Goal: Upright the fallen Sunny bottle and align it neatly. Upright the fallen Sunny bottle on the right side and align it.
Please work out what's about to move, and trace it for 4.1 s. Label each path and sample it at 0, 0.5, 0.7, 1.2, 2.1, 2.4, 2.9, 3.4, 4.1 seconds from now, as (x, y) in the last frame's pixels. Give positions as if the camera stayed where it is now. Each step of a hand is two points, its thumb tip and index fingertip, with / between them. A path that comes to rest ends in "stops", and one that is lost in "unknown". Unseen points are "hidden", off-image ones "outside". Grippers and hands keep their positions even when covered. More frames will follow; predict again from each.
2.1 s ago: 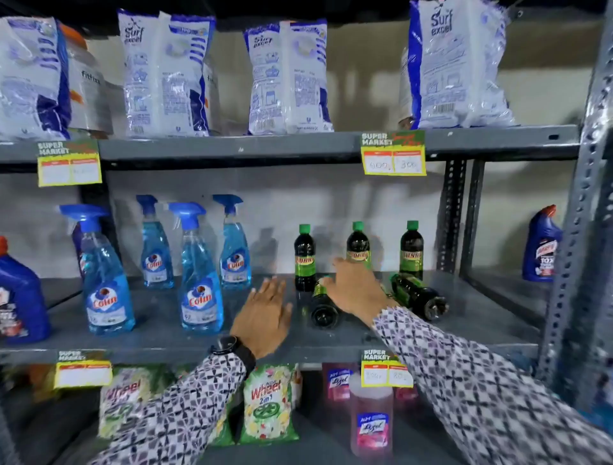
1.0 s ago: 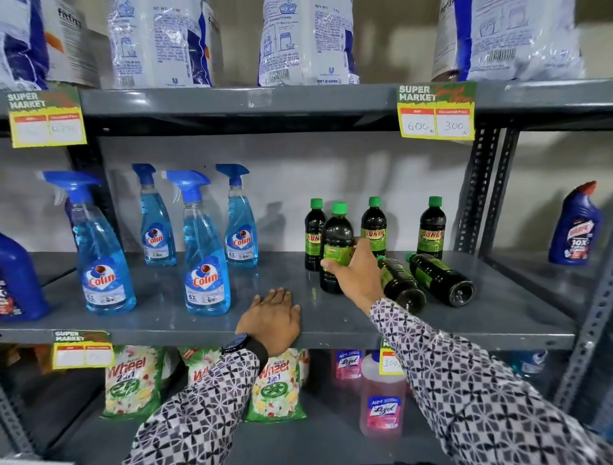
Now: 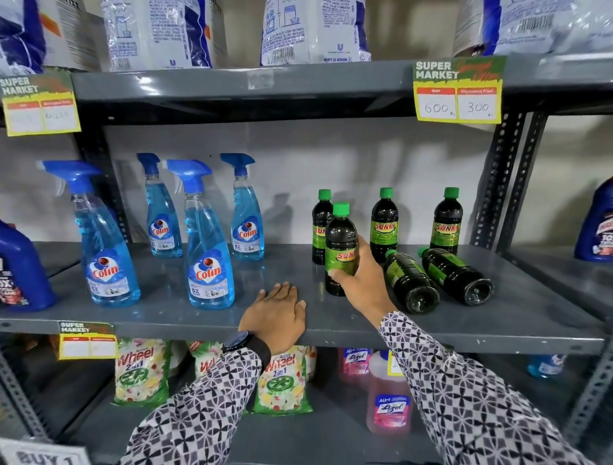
dark Sunny bottle with green cap: (340, 252) (337, 252) (337, 253) (333, 271) stops
dark Sunny bottle with green cap: (409, 282) (409, 282) (409, 282) (409, 282) (405, 283) (402, 277) (393, 255) stops
right hand: (328, 274)/(348, 235) (320, 273)/(351, 238) (322, 277)/(342, 249) (319, 304)/(338, 269) (393, 274)/(408, 278) (388, 264)/(400, 270) (374, 272)/(406, 251) (375, 275)/(398, 243) (370, 275)/(397, 244)

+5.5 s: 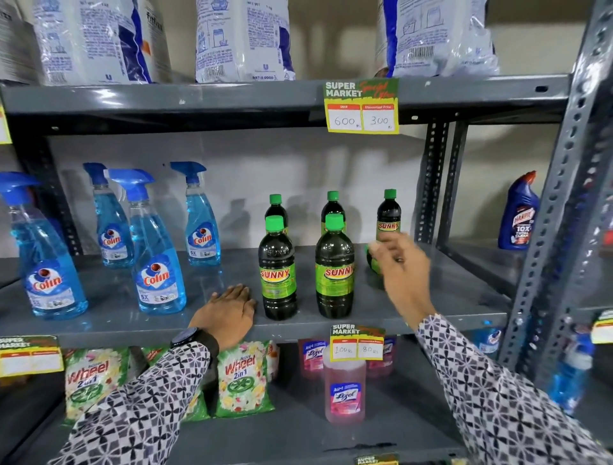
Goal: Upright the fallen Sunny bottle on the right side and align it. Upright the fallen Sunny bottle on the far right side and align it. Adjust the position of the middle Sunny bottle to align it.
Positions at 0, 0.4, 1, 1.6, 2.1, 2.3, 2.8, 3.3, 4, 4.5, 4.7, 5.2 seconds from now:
dark Sunny bottle with green cap: (277, 270) (277, 270) (277, 270) (277, 270) (277, 270) (277, 270) (277, 270) (277, 270) (277, 268) (265, 271) stops
dark Sunny bottle with green cap: (376, 262) (387, 269) (384, 230) (379, 247) (380, 246) (380, 246) (393, 265) stops
left hand: (250, 300)/(247, 286) (250, 301)/(248, 288) (250, 301)/(247, 288) (250, 301)/(247, 286) (251, 300)/(248, 288) (250, 301)/(246, 287) (249, 302)/(246, 287) (250, 301)/(247, 288) (268, 303)/(262, 265) (254, 309)/(250, 269) (235, 306)/(235, 282) (332, 296)/(330, 264)
right hand: (372, 247)/(376, 238) (376, 265)/(393, 268) (367, 249)/(390, 234) (374, 269)/(383, 237) (360, 269)/(387, 244) (362, 268)/(390, 247) (375, 292)/(404, 267) (372, 298)/(404, 268) (281, 310)/(292, 273) (268, 314)/(279, 273) (308, 306)/(313, 282) (348, 305)/(346, 271)

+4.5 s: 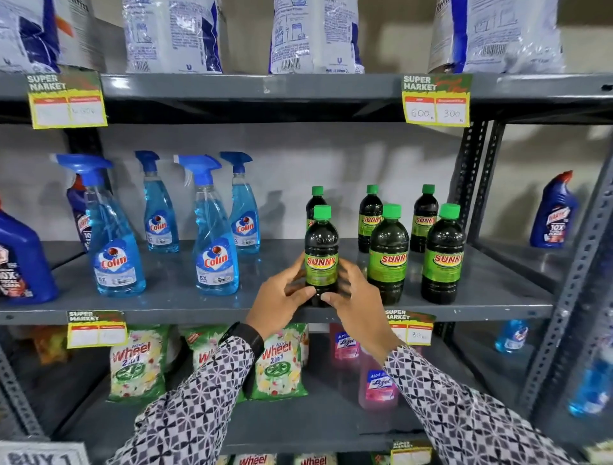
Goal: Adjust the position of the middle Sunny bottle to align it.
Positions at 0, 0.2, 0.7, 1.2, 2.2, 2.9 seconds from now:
dark Sunny bottle with green cap: (388, 256) (388, 256) (392, 254) (405, 256) stops
dark Sunny bottle with green cap: (443, 257) (443, 257) (443, 257) (443, 257) (471, 253) (480, 256)
left hand: (312, 292)/(306, 255) (301, 287)/(300, 265) (386, 283)/(384, 252) (401, 284)/(390, 252) (469, 271)/(460, 261) (481, 284)/(464, 261)
right hand: (325, 297)/(335, 260) (368, 290)/(372, 267) (401, 291)/(399, 260) (412, 295)/(415, 256) (484, 276)/(483, 247) (490, 286)/(492, 249)

